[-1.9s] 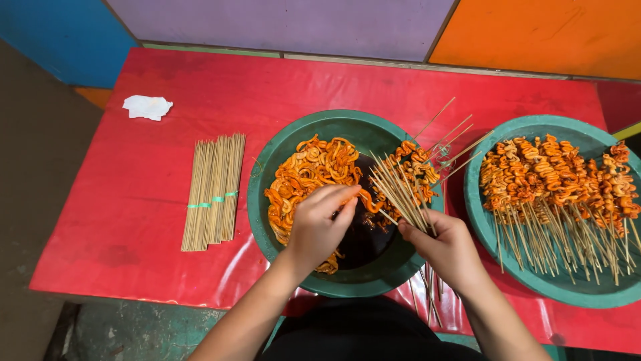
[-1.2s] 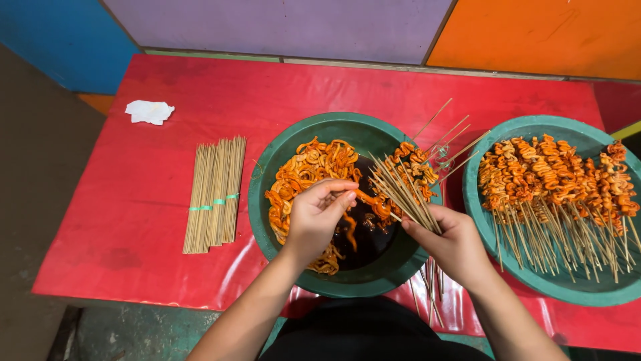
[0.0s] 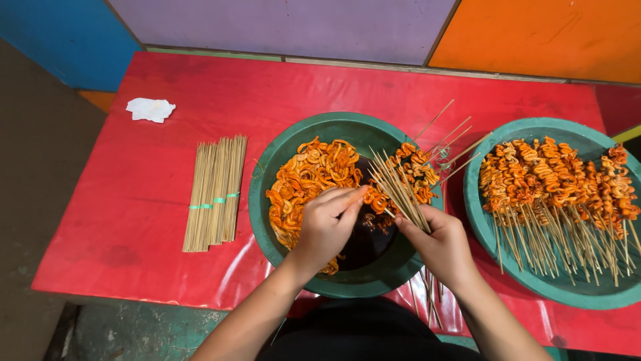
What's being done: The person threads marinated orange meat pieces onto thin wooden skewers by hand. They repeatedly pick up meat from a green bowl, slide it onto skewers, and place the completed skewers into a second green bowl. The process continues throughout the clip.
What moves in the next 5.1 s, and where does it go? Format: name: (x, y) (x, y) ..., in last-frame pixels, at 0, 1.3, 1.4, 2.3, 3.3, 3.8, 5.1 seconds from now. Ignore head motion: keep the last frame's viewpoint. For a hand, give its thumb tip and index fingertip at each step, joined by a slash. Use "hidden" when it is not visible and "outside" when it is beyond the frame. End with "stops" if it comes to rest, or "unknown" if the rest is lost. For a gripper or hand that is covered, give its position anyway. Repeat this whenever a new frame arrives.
loose bunch of bare wooden skewers: (411, 213) (420, 214) (421, 214) (423, 213) (421, 212) (424, 209) (410, 220)
wooden skewer threaded with orange meat: (391, 214) (401, 221) (402, 221) (403, 221) (399, 217) (401, 215) (390, 220)
left hand: (358, 200)/(364, 186) (358, 193)/(358, 186) (354, 189)/(358, 183) (355, 201)/(358, 193) (350, 199)/(357, 186) (352, 205)/(352, 194) (352, 188)/(360, 187)
right hand: (399, 222)/(398, 221) (409, 227)/(410, 231) (409, 226)/(409, 230) (413, 232)/(411, 228) (408, 228)/(406, 223) (411, 224)/(410, 220) (398, 233)/(397, 229)

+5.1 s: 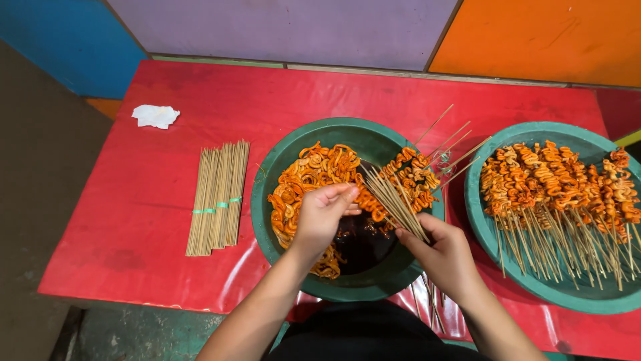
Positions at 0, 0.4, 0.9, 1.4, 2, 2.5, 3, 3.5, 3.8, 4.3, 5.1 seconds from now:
loose bunch of bare wooden skewers: (411, 223) (415, 220) (437, 209) (434, 214) (412, 201) (401, 204) (402, 206) (431, 212) (435, 208) (408, 216) (415, 219)
wooden skewer threaded with orange meat: (391, 223) (391, 223) (416, 205) (412, 207) (390, 192) (380, 203) (385, 208) (413, 202) (418, 198) (387, 210) (396, 215)
orange marinated meat strip: (372, 206) (378, 211) (407, 193) (403, 196) (384, 180) (374, 192) (379, 199) (408, 192) (415, 187) (382, 199) (389, 206)
thin orange marinated meat strip: hidden hidden hidden (343, 164) (368, 195) (375, 215) (376, 219) (369, 211) (371, 211) (382, 227) hidden
left hand: (353, 190)/(361, 189) (365, 201)/(373, 203) (347, 173)/(344, 164) (357, 190)/(353, 184) (370, 205)/(368, 198) (372, 219)/(375, 215) (368, 216)/(370, 211) (328, 200)/(332, 199) (334, 204)/(338, 205) (378, 223)/(380, 218) (363, 253)/(360, 251)
right hand: (399, 235)/(398, 231) (401, 232)/(399, 230) (423, 217)/(424, 220) (420, 220)/(419, 221) (390, 205)/(392, 205) (382, 214)/(378, 209) (384, 219)/(379, 213) (409, 217)/(415, 221) (410, 212)/(418, 219) (390, 223)/(389, 223) (404, 225)/(403, 233)

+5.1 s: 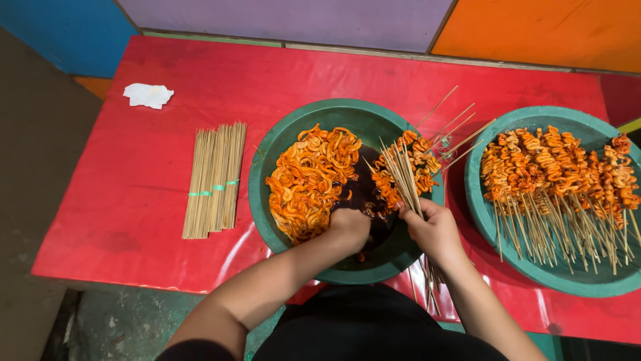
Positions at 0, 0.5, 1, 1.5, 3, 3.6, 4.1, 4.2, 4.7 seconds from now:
loose bunch of bare wooden skewers: (413, 203) (417, 207) (402, 199) (402, 207) (412, 214) (408, 212) (423, 207) stops
wooden skewer threaded with orange meat: (395, 199) (396, 201) (381, 197) (382, 205) (388, 215) (385, 212) (397, 209) (400, 211) (395, 207)
orange marinated meat strip: (388, 190) (389, 191) (375, 188) (374, 197) (382, 209) (380, 206) (391, 205) stops
long orange marinated meat strip: hidden (365, 210) (366, 204) (354, 186) (349, 178) (352, 176) (353, 182) (354, 185) (360, 189)
left hand: (360, 236)/(356, 235) (369, 216)/(368, 212) (368, 217)/(369, 205) (348, 189)/(350, 180) (344, 180)/(349, 171) (348, 185)/(353, 173) (344, 183)/(350, 174) (342, 181)/(351, 175) (349, 178)/(347, 172)
right hand: (402, 209)/(401, 217) (395, 218)/(394, 211) (383, 209)/(384, 208) (384, 217)/(387, 215) (401, 227)/(398, 223) (396, 224)/(394, 220) (414, 221)/(408, 217) (417, 222)/(411, 218) (411, 219)/(406, 215)

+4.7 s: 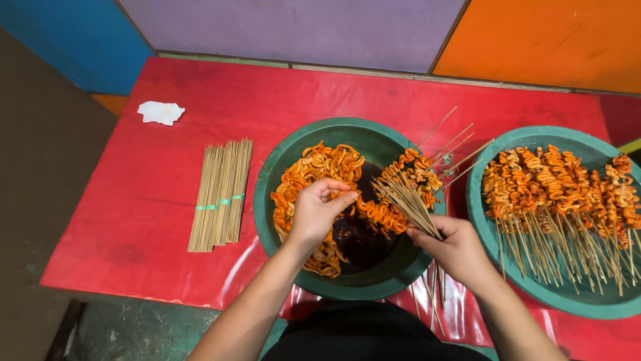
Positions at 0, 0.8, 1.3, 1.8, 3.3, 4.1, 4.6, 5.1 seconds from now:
long orange marinated meat strip: (364, 206) (363, 199) (367, 194) (370, 194) (370, 194) (368, 200) stops
left hand: (352, 195)/(350, 188) (358, 207)/(357, 192) (367, 205)/(360, 193) (366, 203)/(360, 195) (352, 192)/(360, 184) stops

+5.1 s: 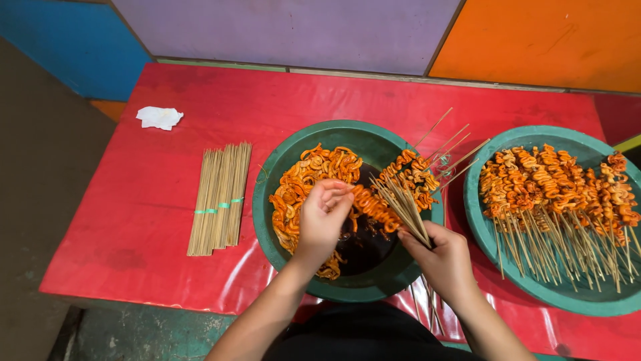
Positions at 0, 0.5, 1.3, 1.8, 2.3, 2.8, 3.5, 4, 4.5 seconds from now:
loose bunch of bare wooden skewers: (415, 225) (411, 223) (430, 224) (431, 228) (428, 224) (427, 228) (427, 224) (438, 224) (431, 222)
wooden skewer threaded with orange meat: (388, 220) (385, 221) (405, 225) (407, 232) (401, 227) (400, 228) (399, 222) (406, 228) (402, 221)
orange marinated meat strip: (388, 220) (385, 221) (405, 225) (409, 233) (404, 228) (402, 230) (402, 225) (411, 231) (407, 225)
long orange marinated meat strip: (362, 200) (361, 200) (377, 205) (377, 214) (373, 209) (373, 210) (372, 204) (376, 216) (374, 205)
left hand: (349, 195)/(346, 187) (362, 197)/(369, 193) (353, 201)/(356, 193) (356, 199)/(365, 196) (349, 194)/(352, 188) (347, 193)/(352, 183) (357, 218)/(360, 199) (350, 204)/(359, 201) (350, 200)/(353, 190)
right hand: (402, 237)/(403, 230) (398, 236)/(399, 234) (420, 240)/(417, 235) (426, 245)/(424, 241) (419, 243)/(415, 239) (418, 246)/(413, 239) (414, 239)/(411, 235) (429, 240)/(426, 236) (421, 240)/(418, 233)

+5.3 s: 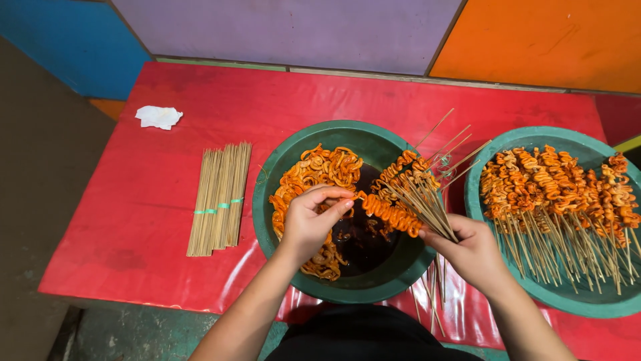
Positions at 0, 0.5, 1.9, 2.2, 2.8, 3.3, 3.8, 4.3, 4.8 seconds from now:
loose bunch of bare wooden skewers: (438, 221) (445, 219) (411, 219) (411, 220) (403, 220) (407, 213) (451, 180) (470, 146) (425, 219)
wooden skewer threaded with orange meat: (406, 222) (409, 223) (374, 203) (374, 207) (370, 213) (376, 210) (408, 192) stops
orange marinated meat strip: (411, 225) (414, 226) (375, 205) (381, 216) (376, 220) (384, 216) (413, 189) stops
long orange marinated meat strip: (377, 207) (381, 211) (353, 181) (353, 182) (347, 188) (351, 194) (388, 205) stops
left hand: (348, 205)/(350, 196) (347, 203)/(358, 203) (372, 203)/(363, 183) (377, 212)/(358, 188) (357, 198)/(322, 173) (342, 187)/(330, 167) (322, 187)/(311, 175) (315, 193)/(315, 187) (342, 178)/(341, 173)
right hand: (425, 236)/(422, 229) (432, 236)/(429, 232) (397, 233)/(394, 233) (395, 232)/(393, 230) (389, 233)/(388, 233) (398, 227)/(397, 231) (436, 194)/(439, 189) (446, 153)/(446, 152) (422, 210)/(406, 217)

